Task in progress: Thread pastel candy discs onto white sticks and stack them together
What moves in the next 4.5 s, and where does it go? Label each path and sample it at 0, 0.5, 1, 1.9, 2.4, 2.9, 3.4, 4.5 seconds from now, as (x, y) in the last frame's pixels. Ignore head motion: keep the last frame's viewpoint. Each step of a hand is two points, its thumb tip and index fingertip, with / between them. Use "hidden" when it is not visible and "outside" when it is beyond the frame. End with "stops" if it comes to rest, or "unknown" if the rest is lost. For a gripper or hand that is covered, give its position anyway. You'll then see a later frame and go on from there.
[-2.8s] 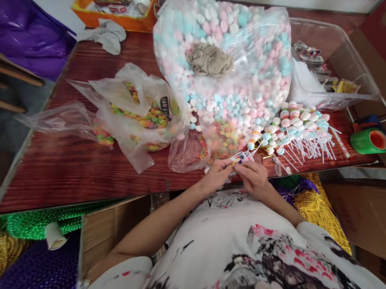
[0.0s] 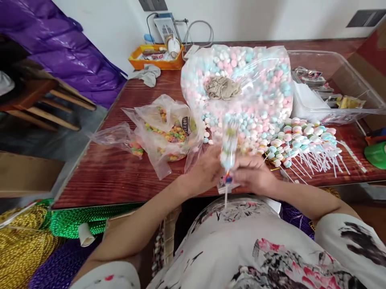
wrapped candy skewer: (229, 157) (211, 181) hidden hidden hidden hidden hidden hidden
pastel candy skewer: hidden hidden hidden (278, 146) (281, 175) (271, 168) (260, 171) (249, 172)
left hand: (231, 172)/(235, 167) (211, 188)/(218, 177) unknown
right hand: (228, 173)/(232, 177) (213, 182)/(217, 184) (209, 208)/(204, 203) (285, 147)/(281, 144) (287, 173)/(283, 174) (293, 163)/(292, 162) (274, 170)/(271, 169) (254, 165)/(256, 169)

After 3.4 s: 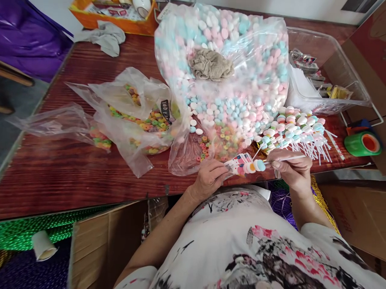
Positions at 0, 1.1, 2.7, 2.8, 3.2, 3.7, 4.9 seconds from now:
pastel candy skewer: (257, 166) (242, 166) (232, 173) (229, 174) (223, 170) (223, 182) (227, 180)
printed clear candy wrapper: (236, 165) (237, 171) (234, 176) (234, 179) (229, 172) (233, 188) (235, 185)
left hand: (231, 173)/(229, 173) (248, 185)/(242, 168) (241, 181)/(239, 172) (236, 175)/(239, 171) (231, 162)/(230, 167) (231, 172)/(229, 180) (239, 171)/(237, 177)
right hand: (272, 165)/(269, 164) (249, 159)/(251, 163) (235, 168)/(236, 173) (237, 165)/(238, 170) (236, 166)/(233, 158) (232, 164)/(230, 168) (266, 183)/(262, 186)

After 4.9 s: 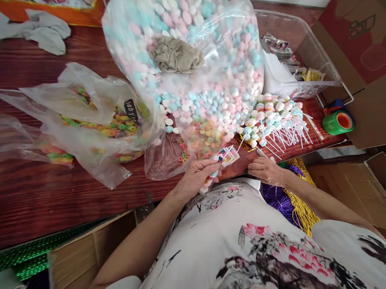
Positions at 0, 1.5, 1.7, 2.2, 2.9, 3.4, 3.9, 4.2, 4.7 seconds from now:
pastel candy skewer: (210, 177) (209, 162) (210, 163) (210, 173) (195, 210) (190, 165) (193, 183) (147, 216) hidden
printed clear candy wrapper: (207, 182) hidden hidden hidden (188, 208) (190, 165) (197, 191) (150, 216) hidden
left hand: (221, 166)/(222, 173) (208, 161)/(211, 169) (209, 162)/(213, 169) (213, 172)/(208, 183) (214, 216)/(208, 216) (189, 177)/(193, 171) (182, 184)/(172, 144) (160, 217)/(163, 200) unknown
right hand: (253, 174)/(249, 177) (212, 164)/(214, 168) (213, 165)/(214, 170) (214, 176)/(219, 176) (218, 206)/(215, 204) (206, 167)/(209, 171) (184, 171)/(189, 178) (161, 219)/(161, 216) (201, 181)/(190, 181)

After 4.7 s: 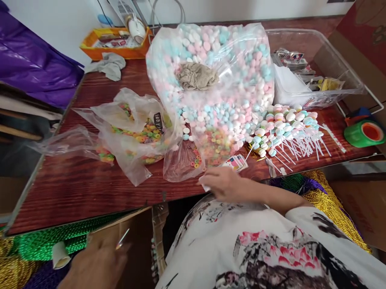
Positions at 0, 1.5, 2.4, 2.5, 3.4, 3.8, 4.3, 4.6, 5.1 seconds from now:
pastel candy skewer: hidden (268, 140) (269, 150) (272, 155) (267, 159) (264, 159) (259, 156) (258, 159) (268, 166)
right hand: (209, 186)/(199, 184) (285, 133)/(282, 133) (284, 145)/(283, 147) (287, 152)/(286, 153) (276, 164)/(273, 162) (273, 162)/(270, 161) (267, 154)/(264, 155) (268, 158)/(264, 159) (277, 164)/(274, 164)

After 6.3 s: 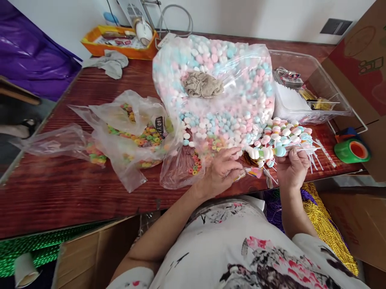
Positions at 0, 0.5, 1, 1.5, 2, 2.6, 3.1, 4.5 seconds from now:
pastel candy skewer: (274, 152) (263, 163) (248, 170) (263, 175) (265, 183) (258, 181) (250, 180) (236, 177)
printed clear candy wrapper: (247, 171) (229, 178) (227, 178) (226, 180) (231, 177) (232, 176) (233, 180) (227, 184)
left hand: (240, 172)/(242, 172) (225, 173)/(226, 172) (220, 179)/(223, 179) (218, 180)/(217, 181) (223, 183)/(223, 183) (227, 187)/(227, 187) (225, 186)/(226, 185) (234, 183)/(229, 176)
right hand: (293, 150)/(291, 153) (281, 159)/(280, 160) (264, 175)/(262, 174) (286, 177)/(285, 177) (288, 179)/(285, 180) (276, 177)/(274, 177) (269, 173)/(265, 174) (245, 169)/(249, 176)

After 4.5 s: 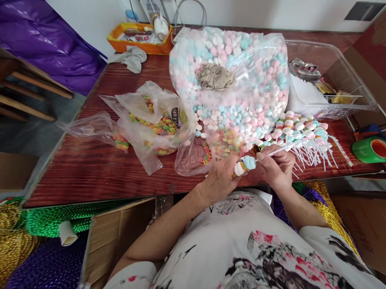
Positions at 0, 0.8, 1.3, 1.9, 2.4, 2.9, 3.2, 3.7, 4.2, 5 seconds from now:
pastel candy skewer: (247, 165) (237, 164) (240, 160) (240, 162) (237, 173) (238, 164) (238, 165) (236, 176) (239, 170) (231, 170)
printed clear candy wrapper: (237, 172) (231, 170) (227, 168) (223, 168) (227, 181) (228, 173) (225, 171) (227, 186) (228, 176) (224, 177)
left hand: (244, 171)/(240, 165) (244, 178)/(239, 144) (240, 180)/(237, 174) (238, 178)/(231, 173) (242, 200)/(237, 190) (244, 187)/(242, 172) (241, 181)/(234, 173) (237, 210)/(231, 196) (244, 190)/(243, 179) (239, 196)/(236, 185)
right hand: (257, 157)/(260, 163) (237, 159)/(245, 167) (249, 151)/(252, 154) (254, 155)/(254, 157) (245, 166)/(244, 168) (247, 154)/(251, 158) (247, 158)/(250, 162) (244, 169)/(243, 171) (248, 164)/(247, 165) (237, 162)/(239, 166)

